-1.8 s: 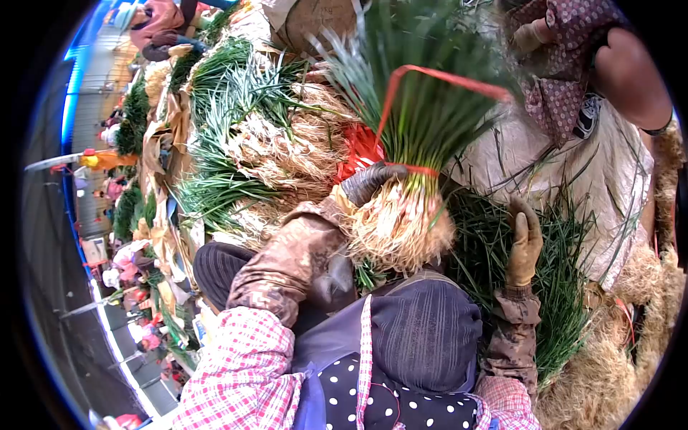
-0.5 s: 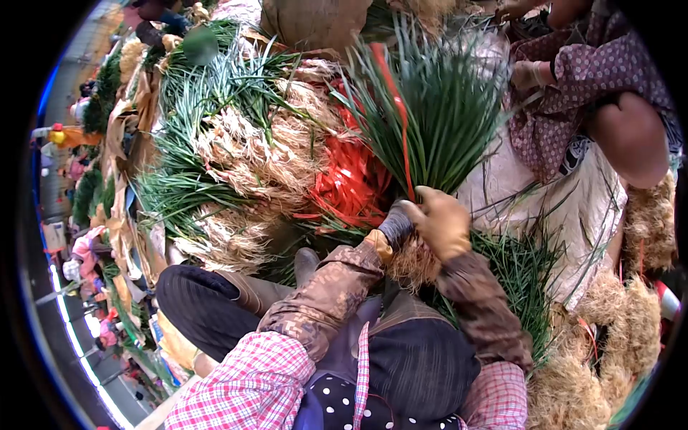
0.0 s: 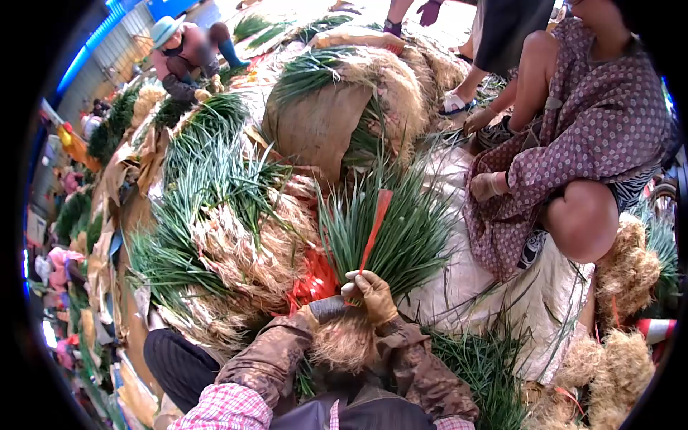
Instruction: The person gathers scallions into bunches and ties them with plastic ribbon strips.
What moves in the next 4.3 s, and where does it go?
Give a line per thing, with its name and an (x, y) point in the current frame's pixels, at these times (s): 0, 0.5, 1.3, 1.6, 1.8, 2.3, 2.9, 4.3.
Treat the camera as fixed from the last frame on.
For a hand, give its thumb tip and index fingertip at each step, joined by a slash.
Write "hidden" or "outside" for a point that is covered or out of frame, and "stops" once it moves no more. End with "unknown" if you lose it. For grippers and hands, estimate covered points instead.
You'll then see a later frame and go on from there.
large scallion bunch: (371, 263) (370, 261) (376, 271) (380, 273) (378, 263) (434, 210) (445, 280) (519, 421)
red plastic ribbon strip: (371, 242) (332, 246) (341, 305) (332, 302) (320, 274) (455, 252) (443, 317) outside
left hand: (362, 310)/(365, 304) (350, 303)/(348, 303) (358, 327)/(356, 327) (360, 324)/(358, 322) (370, 309)/(371, 293) (455, 256)/(465, 256) (438, 321)/(442, 319) (407, 359)/(420, 328)
right hand: (358, 279)/(348, 277) (343, 285)/(335, 285) (358, 328)/(350, 328) (356, 327)/(354, 319) (377, 346)/(413, 314) (448, 313)/(453, 300) (456, 328)/(456, 320) outside/(500, 427)

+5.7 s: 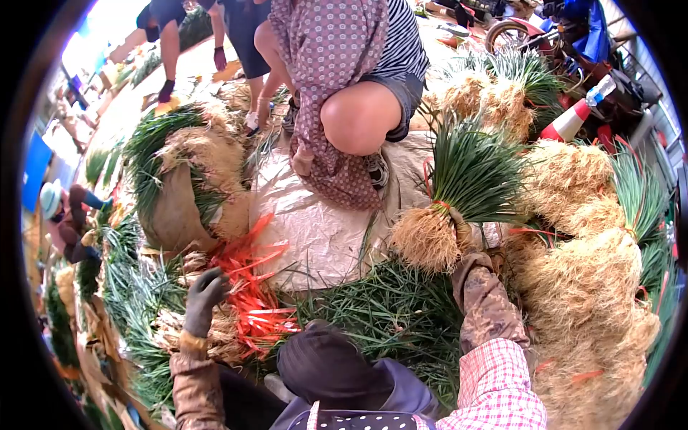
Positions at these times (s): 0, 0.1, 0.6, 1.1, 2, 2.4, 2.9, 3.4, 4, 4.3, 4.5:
large scallion bunch: (457, 193) (457, 188) (426, 182) (430, 203) stops
red plastic ribbon strip: (439, 203) (438, 199) (420, 187) hidden hidden hidden hidden hidden hidden hidden hidden
left hand: (218, 279)/(220, 270) (200, 290)/(202, 281) (175, 313)/(176, 307) (153, 357)/(153, 348) unknown
right hand: (453, 208)/(442, 209) (450, 203)/(442, 205) (410, 200)/(416, 196) (334, 261)/(327, 242) (402, 335)/(416, 328) (414, 325)/(420, 318) (444, 195)/(454, 190) (352, 247)/(356, 230) (259, 328)/(256, 315) (266, 347)/(265, 335) (259, 327)/(259, 321)

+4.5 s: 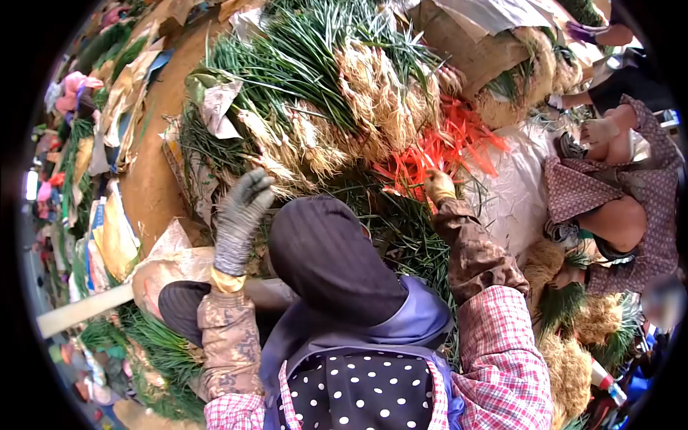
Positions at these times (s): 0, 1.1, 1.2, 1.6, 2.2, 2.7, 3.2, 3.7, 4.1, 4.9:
red plastic ribbon strip: hidden (437, 194) (452, 186) (484, 228) (191, 260) (200, 344) (137, 207) (153, 206) (167, 205) (167, 205)
left hand: (267, 190)/(259, 166) (331, 192)/(328, 180) (330, 191)/(328, 179) (300, 162)/(299, 148) (129, 309)/(128, 283) (199, 382)/(198, 372) (133, 269)/(133, 257) (150, 228)/(158, 212) (218, 162)/(231, 149) (232, 143)/(240, 134)
right hand: (429, 173)/(431, 170) (441, 187)/(445, 188) (458, 195)/(459, 197) (489, 209)/(483, 200) (271, 284)/(260, 265) (154, 266)/(156, 261) (186, 141)/(186, 122) (409, 226)/(410, 221) (368, 175)/(367, 166) (436, 189)/(425, 174)

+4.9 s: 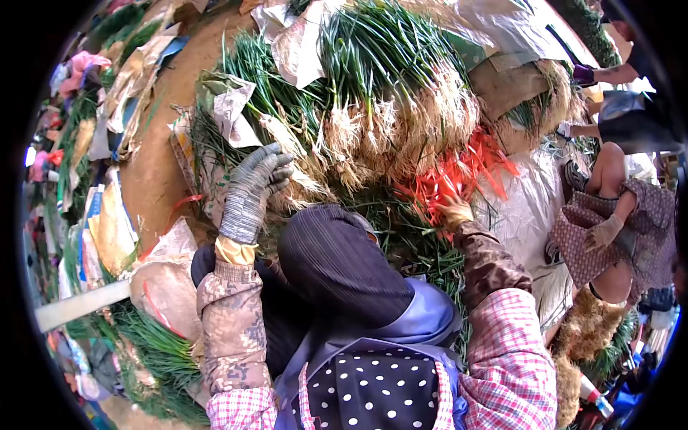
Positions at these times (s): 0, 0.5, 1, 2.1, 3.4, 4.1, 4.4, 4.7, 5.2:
small scallion bunch: hidden hidden hidden (355, 133) (271, 147) (228, 126) (191, 133) (212, 139) (269, 149)
blue and white sack sheet: hidden hidden hidden hidden (205, 88) (205, 88) (234, 77) (213, 109) (213, 109)
left hand: (271, 158)/(277, 149) (292, 151)/(298, 147) (343, 158)/(343, 150) (355, 166)/(355, 172) (287, 158)/(286, 158) (243, 133)/(248, 127) (212, 138)/(212, 125) (238, 151)/(240, 139) (294, 171)/(297, 164)
right hand: (447, 215)/(438, 199) (437, 128)/(437, 123) (387, 141)/(392, 137) (358, 156)/(357, 158) (341, 171)/(354, 160) (401, 147)/(417, 129) (314, 122)/(318, 104) (297, 206)/(286, 196) (325, 137)/(332, 138)

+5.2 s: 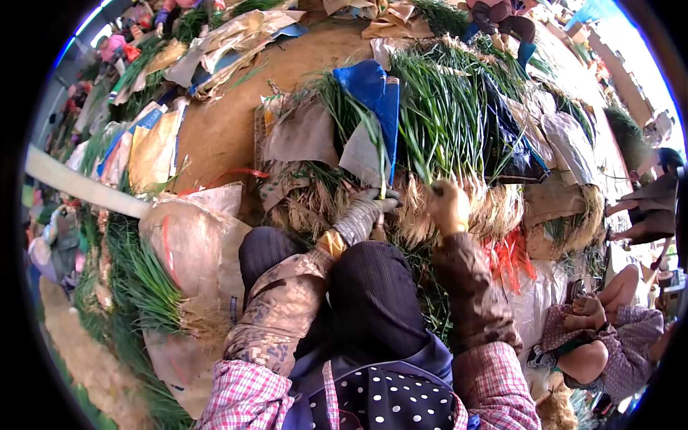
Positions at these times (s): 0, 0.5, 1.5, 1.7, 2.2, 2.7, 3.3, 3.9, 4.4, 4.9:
small scallion bunch: (382, 172) (388, 197) (361, 172) (366, 189) (377, 196) (360, 182) (376, 190) (360, 177) (338, 169) (378, 196)
left hand: (394, 199)/(396, 195) (401, 212)/(403, 215) (377, 197)/(379, 198) (387, 208)/(385, 207) (398, 213)/(395, 217) (378, 195)/(377, 199) (398, 213)/(386, 218) (381, 182)/(381, 184) (359, 177)/(359, 177) (395, 220)/(385, 220)
right hand: (426, 186)/(429, 190) (401, 190)/(391, 196) (407, 253)/(410, 251) (420, 188)/(428, 189) (400, 211)/(404, 211) (407, 207)/(410, 207) (394, 198)/(394, 199) (412, 166)/(416, 165) (441, 194)/(435, 195) (400, 196)/(397, 199)

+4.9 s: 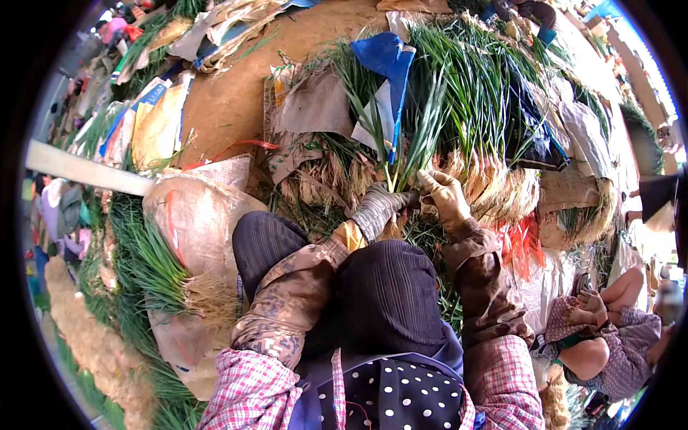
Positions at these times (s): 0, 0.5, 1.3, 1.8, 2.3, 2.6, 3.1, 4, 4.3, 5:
small scallion bunch: (398, 172) (388, 168) (394, 172) (381, 157) (387, 165) (381, 168) (356, 165) (376, 177) (378, 177) (376, 168)
left hand: (415, 197)/(404, 197) (404, 191)/(400, 192) (404, 196)/(402, 196) (399, 180)/(397, 181) (406, 187)/(401, 185) (400, 190)/(397, 186) (371, 187)/(368, 187) (395, 198)/(391, 197) (392, 203)/(387, 203) (397, 194)/(395, 192)
right hand: (422, 173)/(418, 176) (416, 178)/(408, 183) (406, 189)/(407, 187) (424, 166)/(430, 164) (408, 171)/(402, 175) (402, 167)/(392, 170) (392, 240)/(397, 231) (401, 180)/(393, 184) (397, 181)/(396, 183) (426, 175)/(434, 177)

